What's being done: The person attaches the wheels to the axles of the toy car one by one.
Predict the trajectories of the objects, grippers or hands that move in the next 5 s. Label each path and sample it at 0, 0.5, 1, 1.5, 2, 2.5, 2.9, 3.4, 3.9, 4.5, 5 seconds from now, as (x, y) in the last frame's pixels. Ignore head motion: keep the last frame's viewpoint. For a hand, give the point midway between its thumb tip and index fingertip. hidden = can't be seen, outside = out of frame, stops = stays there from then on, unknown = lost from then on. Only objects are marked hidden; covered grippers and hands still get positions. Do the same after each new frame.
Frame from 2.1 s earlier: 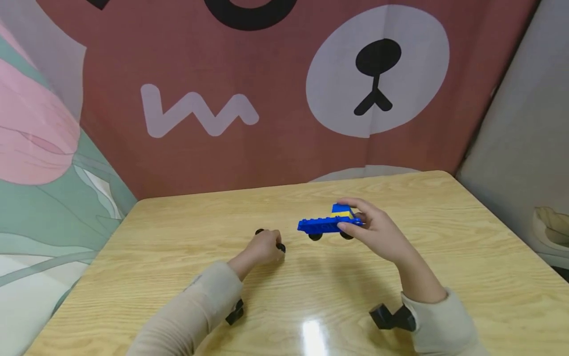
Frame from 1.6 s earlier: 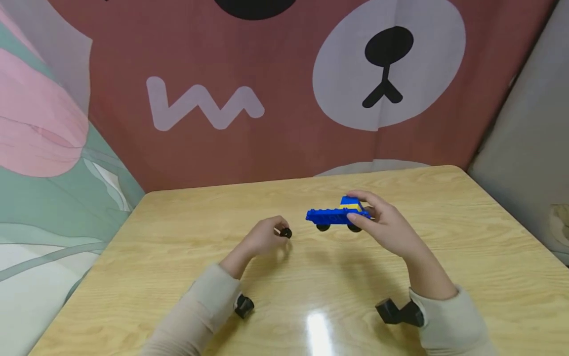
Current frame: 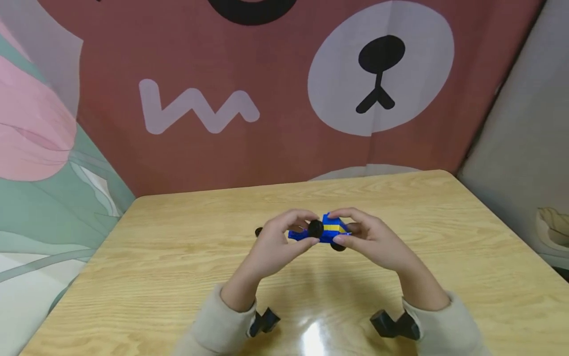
blue toy brick car: (324, 233) (326, 235) (327, 235) (319, 231) (317, 226) (316, 227) (315, 229) (313, 227) (310, 232) (323, 230) (324, 228)
black toy wheel: (316, 228) (323, 233) (325, 237) (321, 232) (320, 228) (318, 231) (321, 230) (320, 227) (320, 233) (338, 230) (337, 227)
left hand: (320, 230) (328, 235) (333, 240) (326, 233) (322, 231) (321, 234) (323, 235) (322, 231) (307, 231) (274, 221) (260, 229)
right hand: (334, 228) (331, 231) (331, 236) (324, 228) (324, 229) (327, 229) (328, 228) (326, 227) (329, 236) (346, 234) (344, 231)

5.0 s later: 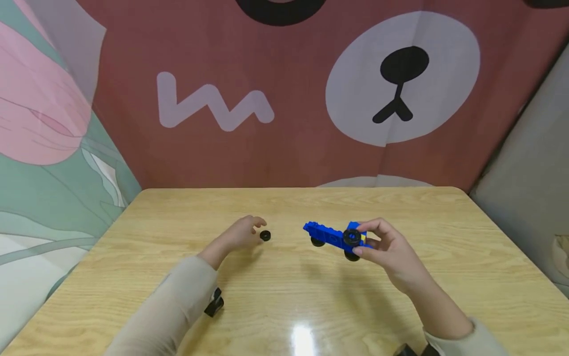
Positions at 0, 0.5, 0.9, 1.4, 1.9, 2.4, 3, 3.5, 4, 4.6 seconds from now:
blue toy brick car: (338, 237) (337, 238) (337, 238) (338, 240) (338, 242) (337, 245) (336, 248) (334, 252) stops
black toy wheel: (352, 237) (350, 237) (349, 238) (351, 241) (351, 243) (351, 247) (350, 251) (346, 255) stops
black toy wheel: (265, 235) (265, 235) (267, 234) (267, 230) (268, 229) (282, 229) (297, 232) (304, 238) stops
left hand: (267, 232) (270, 238) (272, 239) (271, 236) (274, 232) (287, 232) (304, 236) (312, 241) stops
right hand: (359, 242) (357, 242) (354, 237) (354, 239) (356, 242) (355, 245) (352, 249) (349, 251) stops

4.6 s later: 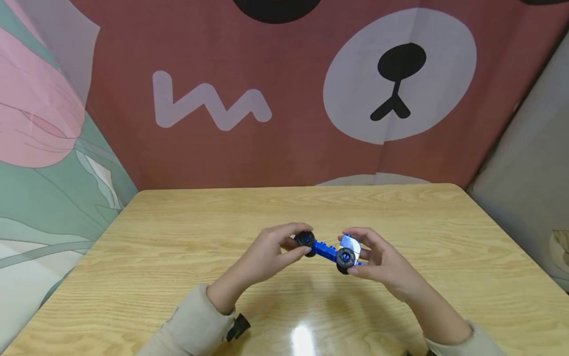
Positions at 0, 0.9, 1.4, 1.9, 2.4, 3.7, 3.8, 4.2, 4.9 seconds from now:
blue toy brick car: (332, 253) (335, 267) (338, 274) (340, 277) (336, 277) (336, 274) (335, 274) (333, 283) (320, 266)
black toy wheel: (346, 257) (349, 281) (350, 291) (351, 295) (345, 297) (347, 294) (346, 294) (346, 303) (334, 283)
black toy wheel: (306, 239) (314, 248) (319, 254) (322, 256) (318, 257) (316, 259) (315, 261) (311, 274) (296, 268)
left hand: (315, 242) (323, 253) (327, 258) (328, 251) (320, 247) (317, 251) (314, 250) (308, 260) (292, 254)
right hand: (348, 253) (337, 252) (325, 258) (326, 261) (323, 260) (323, 258) (322, 259) (318, 269) (333, 262)

